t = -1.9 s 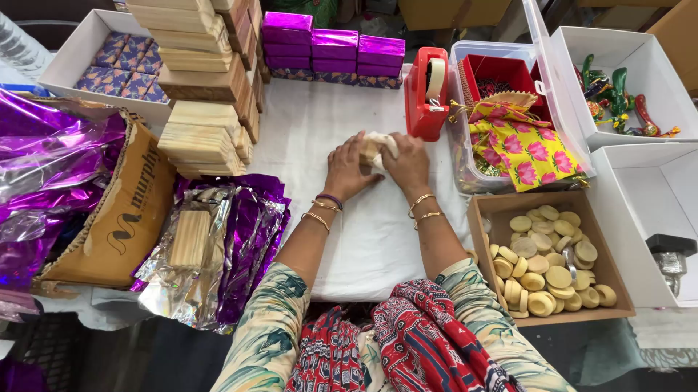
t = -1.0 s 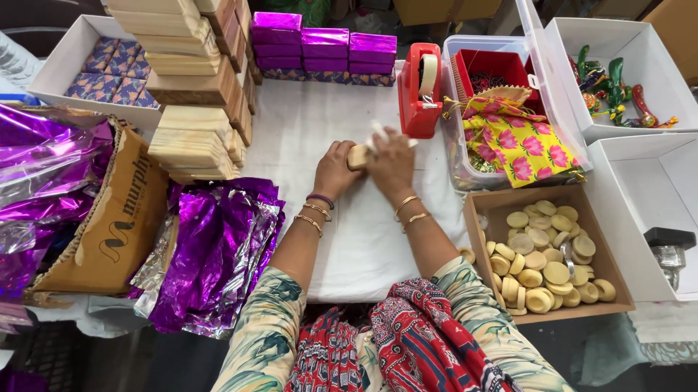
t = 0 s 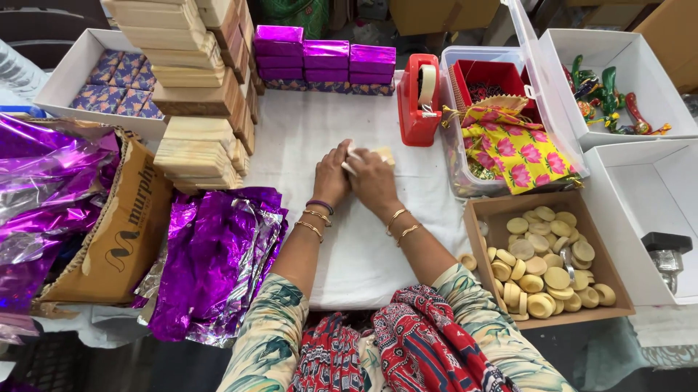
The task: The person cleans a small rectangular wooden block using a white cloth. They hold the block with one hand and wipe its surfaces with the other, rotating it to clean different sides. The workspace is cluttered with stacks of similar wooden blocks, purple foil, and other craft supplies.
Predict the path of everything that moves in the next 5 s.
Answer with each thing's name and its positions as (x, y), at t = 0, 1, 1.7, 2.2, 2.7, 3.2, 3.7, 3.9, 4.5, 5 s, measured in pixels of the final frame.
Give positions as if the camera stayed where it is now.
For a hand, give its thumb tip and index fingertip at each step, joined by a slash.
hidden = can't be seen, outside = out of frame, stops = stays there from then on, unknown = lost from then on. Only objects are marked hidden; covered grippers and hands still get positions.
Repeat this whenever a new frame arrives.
white wiping cloth: (352, 160) (359, 161) (384, 150) (375, 153) (365, 157) (355, 164) (351, 168) (378, 152) (367, 154) (350, 168)
left hand: (353, 169)/(348, 140) (359, 175)/(349, 137) (368, 182)/(348, 137) (368, 182)/(349, 138) (365, 182)/(349, 139) (355, 180)/(349, 139) (353, 170)/(349, 140) (367, 185)/(349, 139) (367, 182)/(351, 139) (353, 172)/(348, 138)
right hand: (353, 170)/(351, 154) (355, 174)/(351, 160) (379, 156)/(380, 144) (374, 160)/(374, 147) (366, 164)/(368, 152) (360, 170)/(355, 155) (350, 178)/(348, 166) (369, 163)/(371, 152) (368, 164)/(369, 151) (351, 175)/(347, 161)

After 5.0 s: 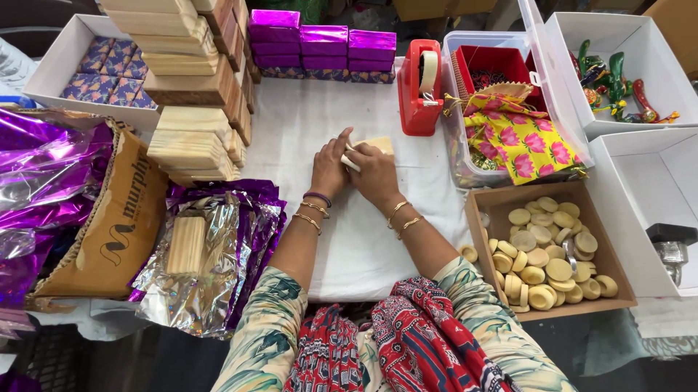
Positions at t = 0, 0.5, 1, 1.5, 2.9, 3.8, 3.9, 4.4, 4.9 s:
white wiping cloth: (351, 157) (352, 158) (372, 137) (375, 138) (383, 137) (382, 136) (389, 135) (364, 149) (361, 152)
left hand: (354, 161)/(349, 126) (353, 165)/(352, 130) (366, 162)/(360, 148) (370, 175)/(357, 149) (371, 175)/(360, 148) (372, 173)/(360, 145) (372, 173)/(361, 146) (370, 174)/(357, 145) (366, 174)/(358, 145)
right hand: (353, 164)/(348, 150) (351, 165)/(346, 154) (370, 149)/(369, 135) (366, 149)/(366, 136) (372, 147)/(375, 132) (367, 142)/(376, 131) (379, 135)/(386, 127) (364, 155)/(366, 138) (362, 157)/(361, 142)

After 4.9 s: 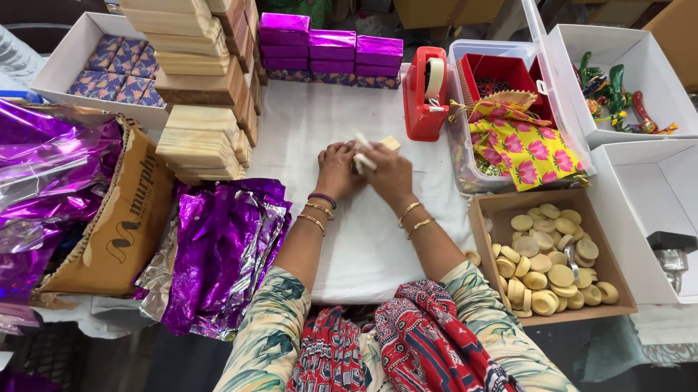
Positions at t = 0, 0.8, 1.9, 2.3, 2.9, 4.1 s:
white wiping cloth: (364, 155) (391, 141) (363, 154) (363, 154) (395, 138) (375, 146)
right hand: (366, 160)/(365, 145) (386, 143)/(388, 134) (357, 163)/(355, 149) (363, 164)/(357, 148) (385, 149)/(385, 135) (367, 159)/(366, 144)

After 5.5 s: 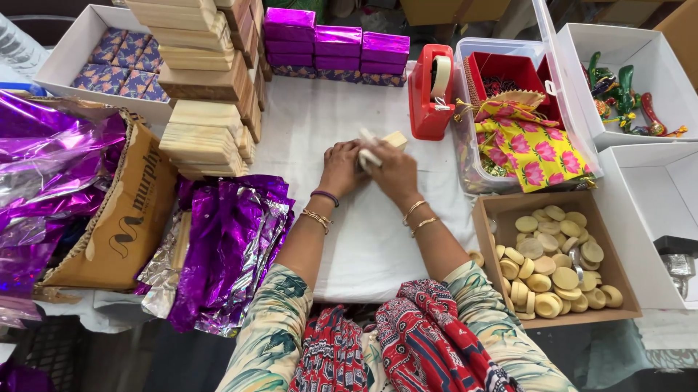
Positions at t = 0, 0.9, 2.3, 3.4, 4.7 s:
white wiping cloth: (369, 151) (382, 143) (388, 138) (391, 138) (381, 143)
left hand: (372, 175)/(362, 146) (377, 172)/(363, 143) (375, 168)/(367, 131) (375, 168)/(353, 120) (376, 170)/(350, 122)
right hand: (366, 162)/(360, 148) (379, 147)/(378, 133) (379, 149)/(379, 134) (388, 142)/(388, 129) (371, 152)/(372, 139)

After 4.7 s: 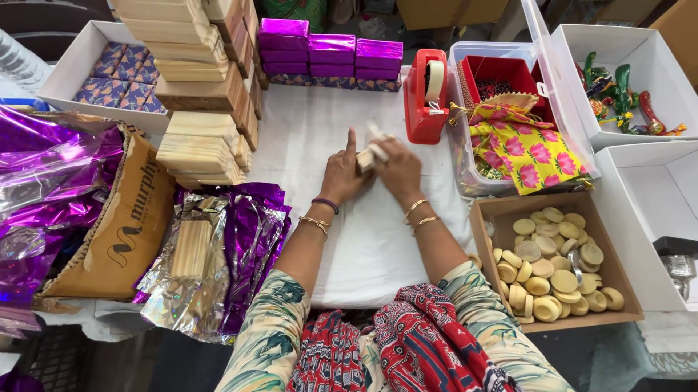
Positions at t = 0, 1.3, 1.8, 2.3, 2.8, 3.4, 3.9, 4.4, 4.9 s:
white wiping cloth: (377, 146) (391, 142) (385, 129) (384, 139) (372, 149) (369, 151) (385, 142) (388, 139) (382, 145)
left hand: (373, 172)/(347, 125) (373, 169)/(363, 142) (377, 158)/(369, 134) (371, 158)/(358, 147) (367, 171)/(361, 150) (369, 173)/(361, 150) (375, 170)/(365, 151) stops
right hand: (368, 154)/(368, 142) (385, 141)/(388, 132) (382, 140)/(382, 124) (380, 142)/(378, 132) (371, 156)/(373, 138) (361, 161)/(360, 144) (374, 154)/(374, 137) (378, 148)/(377, 133) (379, 146)/(378, 135)

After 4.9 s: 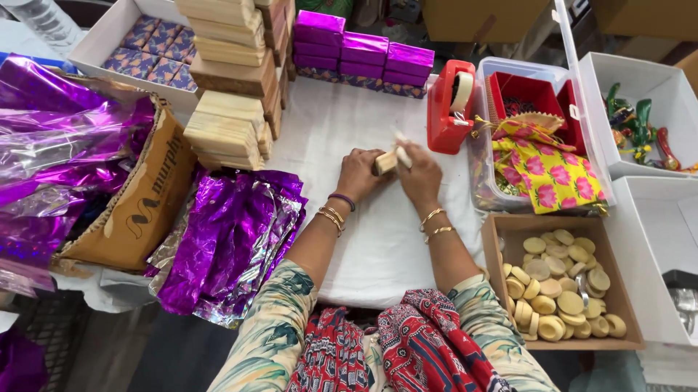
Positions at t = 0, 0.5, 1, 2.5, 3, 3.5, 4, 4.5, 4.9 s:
white wiping cloth: (402, 151) (384, 160) (380, 160) (400, 151) (407, 147) (415, 147) (394, 155) (375, 163) (377, 162)
left hand: (392, 175)/(386, 156) (385, 177)/(382, 158) (383, 177)/(379, 162) (389, 178)/(385, 159) (393, 176)/(387, 157) (393, 178)/(388, 157) (388, 177)/(384, 157) (374, 174)/(374, 160) (375, 175)/(376, 160)
right hand: (399, 152)/(399, 141) (384, 164)/(382, 147) (382, 168)/(379, 148) (392, 158)/(391, 144) (400, 151)/(401, 139) (409, 148)/(411, 137) (393, 162)/(396, 143) (376, 172)/(373, 152) (379, 171)/(375, 150)

